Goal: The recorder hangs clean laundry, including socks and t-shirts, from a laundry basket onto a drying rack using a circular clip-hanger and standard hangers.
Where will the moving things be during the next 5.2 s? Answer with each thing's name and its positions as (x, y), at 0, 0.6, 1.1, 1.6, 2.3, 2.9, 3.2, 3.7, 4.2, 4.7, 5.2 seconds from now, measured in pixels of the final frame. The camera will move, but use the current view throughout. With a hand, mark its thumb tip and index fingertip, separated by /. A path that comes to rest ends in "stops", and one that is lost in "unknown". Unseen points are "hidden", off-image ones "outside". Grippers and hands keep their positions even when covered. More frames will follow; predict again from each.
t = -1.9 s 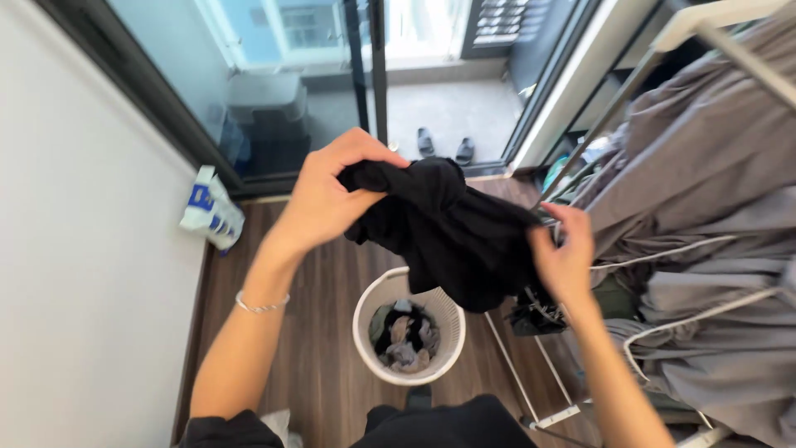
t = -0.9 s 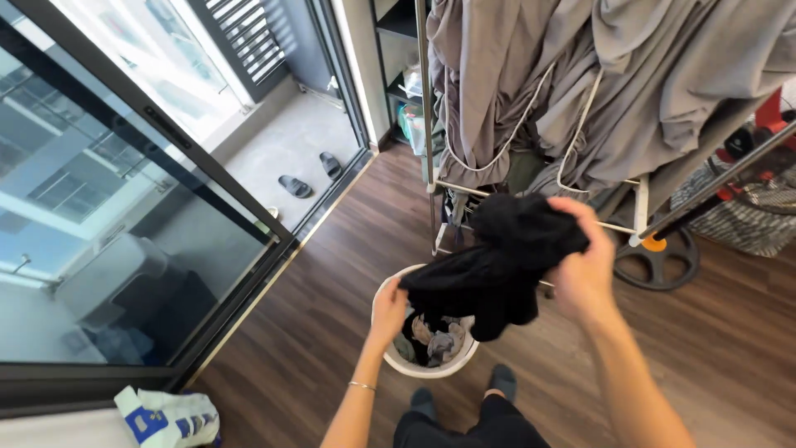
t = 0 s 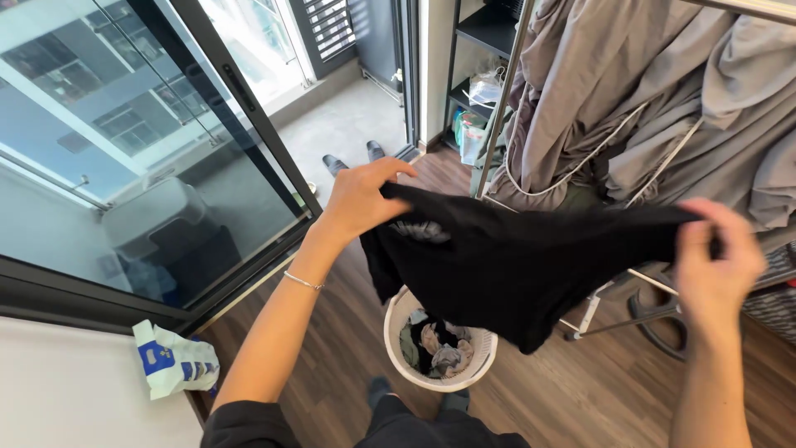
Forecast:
black t-shirt: (510, 264) (520, 247) (397, 261) (420, 226) (443, 240) (405, 246) (406, 244) (375, 191) (348, 90) (385, 69) (421, 55)
left hand: (419, 196)/(411, 171) (379, 213)/(391, 215) (435, 228)/(442, 224) (346, 157)/(355, 143) (386, 160)/(376, 153) (329, 166)/(331, 162) (326, 155)/(331, 150) (332, 116)/(336, 122) (340, 105)/(354, 93) (378, 74)/(379, 41) (418, 48)/(421, 54)
right hand: (665, 222)/(657, 217) (651, 232)/(713, 211) (439, 283)/(453, 277) (542, 253)/(543, 245) (569, 269)/(580, 275) (536, 288)/(546, 283) (553, 285)/(549, 292) (467, 204)/(454, 207) (349, 96)/(358, 97) (401, 67)/(404, 68) (459, 59)/(462, 60)

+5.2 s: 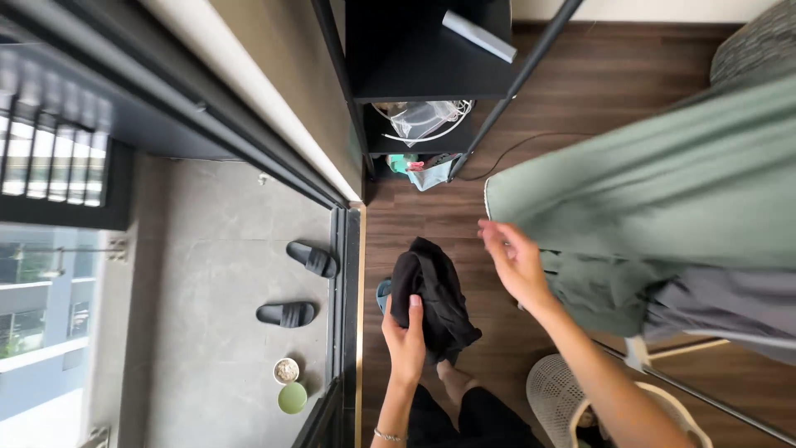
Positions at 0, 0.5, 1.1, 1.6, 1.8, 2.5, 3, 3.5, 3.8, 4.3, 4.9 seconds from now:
black t-shirt: (433, 299) (407, 205) (412, 189) (410, 196) (408, 201) (414, 203) (413, 208) (412, 241) (466, 307) outside hidden
white wire hanger: hidden hidden (455, 105) (462, 112) (459, 120) (462, 107) (446, 134) (486, 265) (547, 364) outside hidden
left hand: (416, 294)/(417, 282) (396, 217)/(394, 208) (400, 196)/(397, 188) (400, 205)/(397, 197) (398, 210)/(393, 201) (404, 213)/(402, 205) (403, 217)/(400, 210) (371, 252)/(395, 250) (416, 289)/(435, 293) (488, 372)/(507, 349) outside
right hand: (488, 235)/(481, 222) (454, 110)/(459, 104) (458, 89)/(457, 91) (472, 121)/(473, 120) (473, 144)/(475, 143) (478, 116)/(477, 116) (479, 164)/(481, 162) (541, 247)/(544, 241) (522, 352)/(532, 301) outside unknown

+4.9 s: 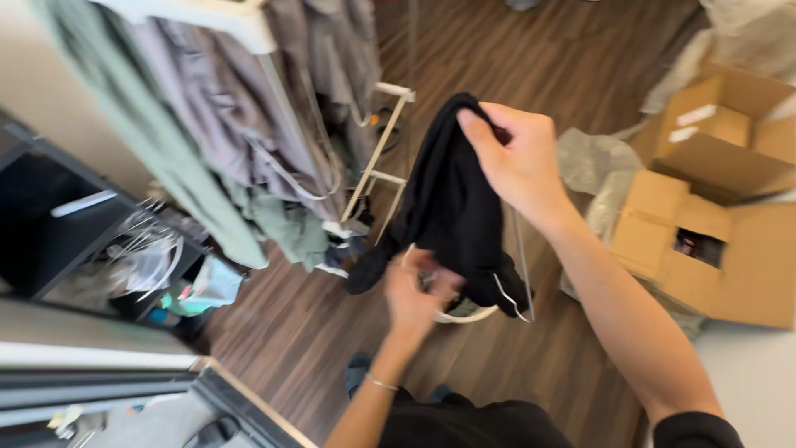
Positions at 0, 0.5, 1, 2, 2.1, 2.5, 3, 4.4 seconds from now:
black t-shirt: (450, 212) (622, 173) (566, 169) (591, 125) (593, 125) (585, 112) (571, 108) (547, 112)
white wire hanger: (516, 268) (697, 177) (621, 200) (636, 143) (635, 131) (638, 114) (641, 99) (545, 154)
left hand: (453, 278)/(425, 251) (534, 253)/(530, 256) (571, 103)/(579, 116) (562, 96)/(562, 98) (553, 93)/(557, 92) (557, 100)/(548, 91) (546, 97)/(534, 104) (532, 56)/(524, 57)
right hand: (466, 111)/(468, 115) (738, 33)/(723, 33) (624, 152)/(623, 129) (580, 94)/(576, 104) (579, 101)/(576, 106) (608, 50)/(604, 52) (606, 45)/(603, 43) (597, 157)/(575, 156)

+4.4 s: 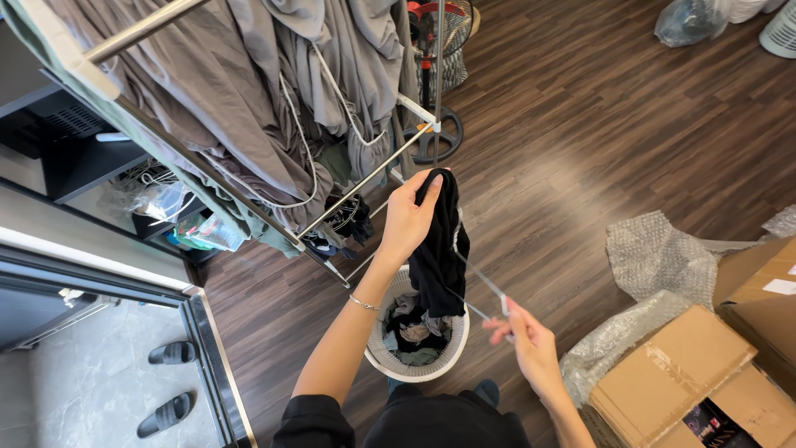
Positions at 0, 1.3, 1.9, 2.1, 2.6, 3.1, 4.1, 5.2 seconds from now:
black t-shirt: (439, 249) (479, 262) (503, 258) (495, 274) (472, 267) (549, 294) (506, 263) (504, 266)
white wire hanger: (473, 276) hidden hidden hidden (446, 217) (485, 212) (453, 183) (475, 196)
left hand: (440, 178)/(445, 171) (455, 314)/(466, 299) (490, 202)/(480, 208) (469, 186)/(469, 193) (591, 334)/(594, 330) (434, 218)/(426, 192) (382, 189)/(367, 187) (402, 210)/(394, 197)
right hand: (524, 313)/(511, 295) (530, 277)/(525, 272) (544, 296)/(540, 298) (544, 307)/(541, 316) (514, 313)/(504, 317) (592, 296)/(567, 292) (646, 294)/(632, 290) (653, 264)/(653, 282)

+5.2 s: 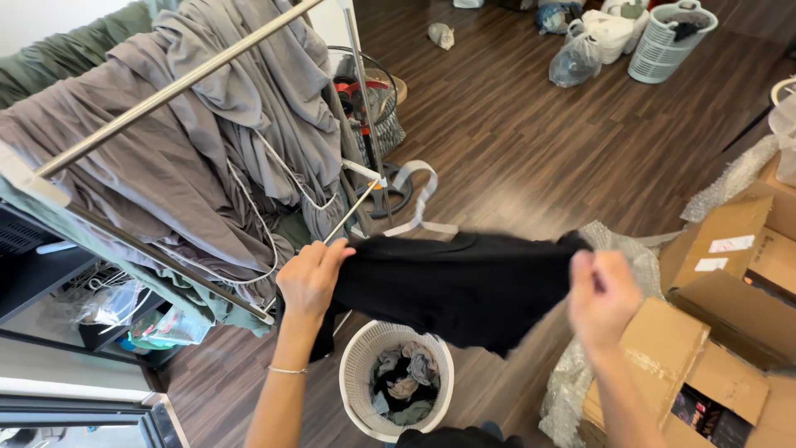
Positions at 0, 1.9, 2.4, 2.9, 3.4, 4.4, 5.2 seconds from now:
black t-shirt: (454, 286) (437, 291) (413, 261) (418, 236) (370, 232) (275, 261) (277, 373)
white wire hanger: (417, 230) (428, 217) (413, 171) (412, 150) (291, 166) (142, 193) hidden
left hand: (357, 255)/(347, 245) (227, 288)/(226, 280) (234, 308)/(221, 294) (206, 305)/(195, 295) (255, 306)/(239, 298) (298, 317)/(265, 298) (382, 385)/(374, 382)
right hand: (571, 258)/(577, 272) (527, 233)/(531, 231) (510, 206)/(514, 203) (512, 179)/(511, 180) (389, 185)/(386, 183) (211, 284)/(208, 258) (413, 389)/(417, 384)

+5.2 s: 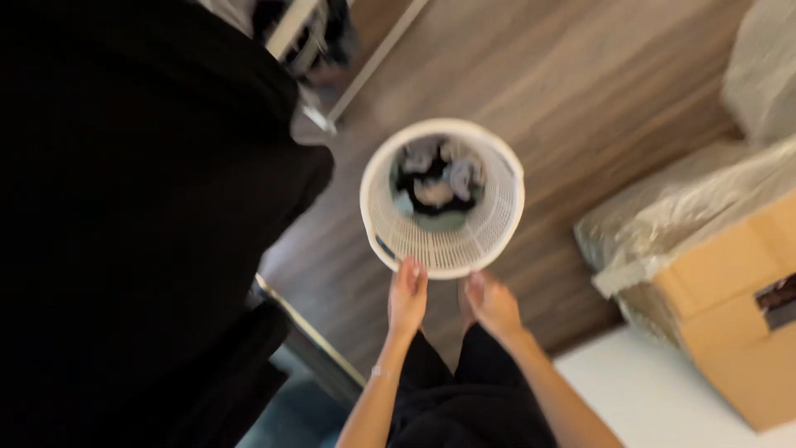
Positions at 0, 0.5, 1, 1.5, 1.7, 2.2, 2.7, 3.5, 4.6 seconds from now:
black garment with white print: (433, 187) (433, 187) (431, 182) (395, 213) (380, 210) (375, 213) (366, 207) (359, 204) (441, 305)
tangled grey, beige and green clothes: (453, 180) (453, 180) (472, 194) (447, 215) (452, 198) (447, 203) (431, 231) (420, 252) (436, 170)
left hand: (423, 266)/(411, 251) (426, 183)/(413, 169) (438, 190)/(431, 188) (393, 238)/(385, 243) (379, 234)/(371, 239) (370, 228)/(362, 234) (357, 226)/(349, 234) (351, 220)/(335, 223) (439, 404)/(432, 378)
right hand: (467, 279)/(472, 266) (453, 185)/(476, 163) (466, 203)/(467, 202) (453, 231)/(453, 227) (455, 214)/(478, 204) (439, 218)/(443, 202) (431, 244)/(444, 243) (423, 255)/(430, 244) (482, 299)/(513, 220)

